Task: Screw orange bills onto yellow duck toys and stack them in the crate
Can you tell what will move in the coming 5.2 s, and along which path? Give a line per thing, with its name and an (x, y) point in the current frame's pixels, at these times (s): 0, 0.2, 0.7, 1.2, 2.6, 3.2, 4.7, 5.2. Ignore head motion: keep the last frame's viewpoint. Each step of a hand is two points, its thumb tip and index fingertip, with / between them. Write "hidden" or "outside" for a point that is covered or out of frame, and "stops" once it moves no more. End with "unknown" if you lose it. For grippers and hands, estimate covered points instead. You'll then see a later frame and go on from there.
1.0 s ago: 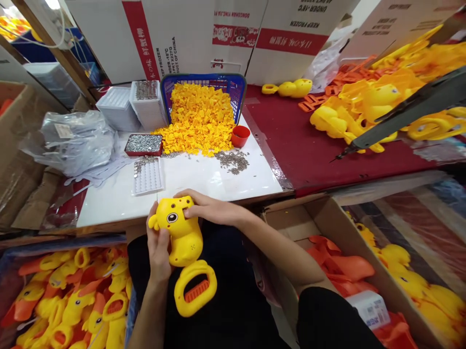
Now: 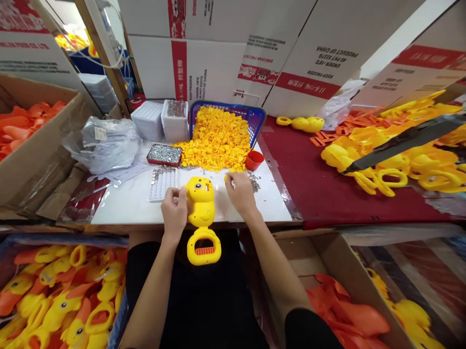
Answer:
yellow duck toy with handle: (202, 214) (202, 213) (211, 228) (212, 230) (213, 229) (205, 228) (231, 234) (229, 234)
gray electric screwdriver: (404, 142) (404, 142) (404, 142) (404, 142) (404, 142) (404, 142) (357, 176) (352, 181)
small yellow plastic cover: hidden hidden (228, 195) (212, 201) (212, 207) hidden hidden hidden
left hand: (182, 188)/(180, 199) (196, 193)/(189, 187) (215, 211)/(208, 191) (213, 212)/(210, 193) (213, 209)/(216, 202) (207, 196)/(207, 196) (241, 208)/(243, 211) (240, 209)/(245, 210)
right hand: (228, 179)/(223, 179) (228, 198)/(224, 196) (224, 198)/(222, 196) (215, 215)/(205, 206) (217, 206)/(216, 213) (432, 195)/(403, 177) (295, 174)/(287, 175) (293, 178)/(285, 177)

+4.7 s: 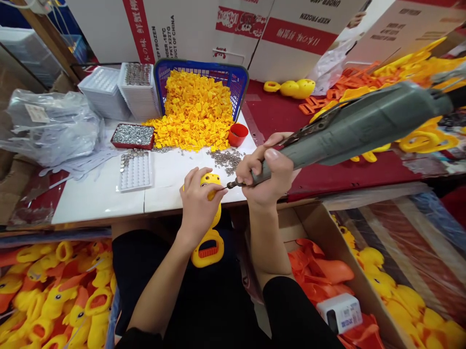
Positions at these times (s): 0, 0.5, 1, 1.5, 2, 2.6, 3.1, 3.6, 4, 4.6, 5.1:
yellow duck toy with handle: (213, 215) (210, 216) (208, 214) (208, 214) (207, 214) (209, 215) (206, 215) (203, 214) (209, 214) (195, 213) (190, 241)
gray electric screwdriver: (349, 131) (344, 137) (337, 137) (333, 139) (330, 139) (318, 136) (294, 127) (274, 115) (361, 102) (368, 80) (368, 80)
left hand: (222, 187)/(224, 191) (221, 188)/(225, 189) (218, 188)/(220, 186) (217, 186)/(219, 181) (215, 187)/(215, 178) (220, 188)/(216, 177) (216, 192)/(211, 175) (214, 188)/(210, 177) (208, 187)/(209, 173) (198, 202)/(182, 182) (175, 218)/(170, 203)
right hand: (271, 141)/(265, 144) (269, 147)/(262, 146) (270, 141)/(265, 141) (262, 145)/(264, 146) (259, 143)/(255, 145) (254, 143)/(253, 145) (234, 143)/(243, 145) (219, 175)/(215, 159) (296, 116)/(307, 119) (334, 187)/(380, 177) (281, 242)/(285, 241)

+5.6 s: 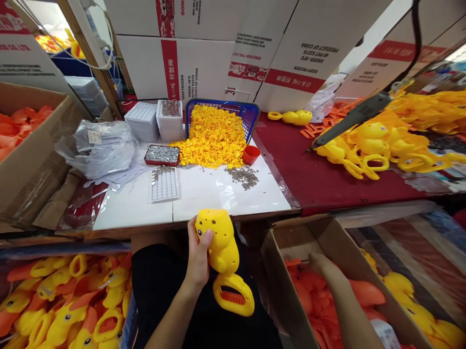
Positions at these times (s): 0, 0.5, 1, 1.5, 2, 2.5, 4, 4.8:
yellow duck toy with handle: (223, 256) (230, 257) (209, 254) (200, 255) (198, 261) (205, 275) (211, 272) (202, 280)
orange lower duck bill: hidden (290, 219) (249, 245) (233, 245) (225, 243) (229, 250) (254, 243) (230, 255)
left hand: (208, 226)/(202, 217) (226, 231)/(212, 216) (221, 252)/(211, 217) (221, 253)/(205, 221) (211, 241)/(201, 224) (223, 257)/(214, 234) (239, 256)/(226, 229) (221, 260)/(215, 238)

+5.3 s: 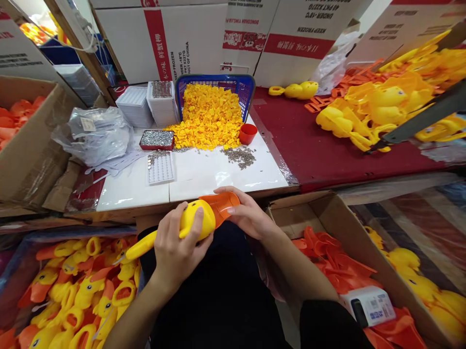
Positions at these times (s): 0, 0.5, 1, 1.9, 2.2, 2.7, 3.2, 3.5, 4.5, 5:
yellow duck toy with handle: (178, 230) (170, 228) (172, 217) (181, 214) (183, 227) (183, 215) (186, 218) (192, 220) (197, 214) (194, 219)
orange lower duck bill: (221, 207) (207, 202) (199, 238) (210, 208) (210, 210) (211, 203) (212, 201) (218, 205) (219, 194) (228, 193)
left hand: (206, 225)/(202, 210) (195, 225)/(193, 215) (187, 220)/(164, 197) (196, 219)/(176, 196) (195, 216)/(181, 199) (198, 218)/(180, 198) (200, 222)/(184, 200) (204, 228)/(190, 202) (194, 235)/(176, 203) (186, 241)/(190, 198)
right hand: (223, 209)/(216, 193) (199, 196)/(200, 194) (200, 224)/(192, 223) (203, 224)/(214, 209) (205, 212)/(220, 206) (203, 209)/(206, 188) (207, 216)/(208, 182) (210, 226)/(211, 184) (209, 237)/(191, 196) unknown

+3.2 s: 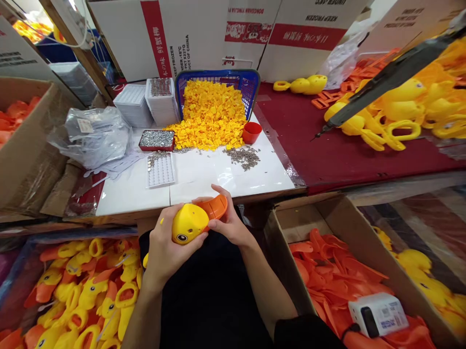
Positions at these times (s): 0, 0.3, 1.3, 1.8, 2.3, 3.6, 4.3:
yellow duck toy with handle: (186, 225) (193, 227) (198, 223) (195, 229) (225, 186) (216, 202) (213, 213)
orange lower duck bill: (214, 207) (220, 212) (222, 200) (231, 201) (257, 162) (241, 171) (213, 204)
orange upper duck bill: hidden hidden hidden hidden hidden (128, 203) (191, 203)
left hand: (201, 228)/(185, 205) (205, 235)/(191, 208) (195, 246)/(176, 213) (187, 253)/(190, 207) outside (87, 222)/(131, 168) (201, 196)/(191, 180)
right hand: (209, 224)/(209, 186) (212, 236)/(213, 188) (211, 249)/(192, 201) unknown

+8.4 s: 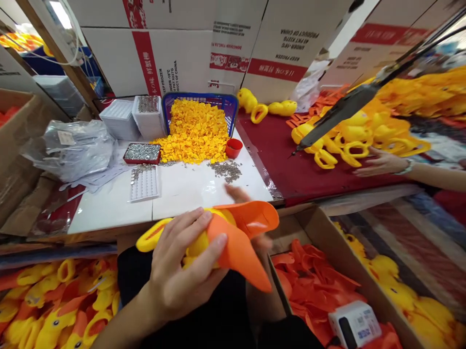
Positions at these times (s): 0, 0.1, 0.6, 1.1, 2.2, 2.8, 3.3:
yellow duck toy with handle: (191, 236) (178, 223) (202, 192) stops
gray electric screwdriver: (339, 114) (339, 114) (334, 103) (343, 113) (329, 117) (347, 156) (350, 157)
orange lower duck bill: (255, 217) (241, 202) (236, 170) stops
orange upper duck bill: (237, 249) (241, 230) (242, 186) stops
left hand: (220, 248)/(223, 232) (218, 229)/(228, 223) (232, 206)/(241, 193) (172, 165)/(170, 166) (170, 152)/(167, 154) (215, 209)/(215, 222) (226, 213)/(225, 225)

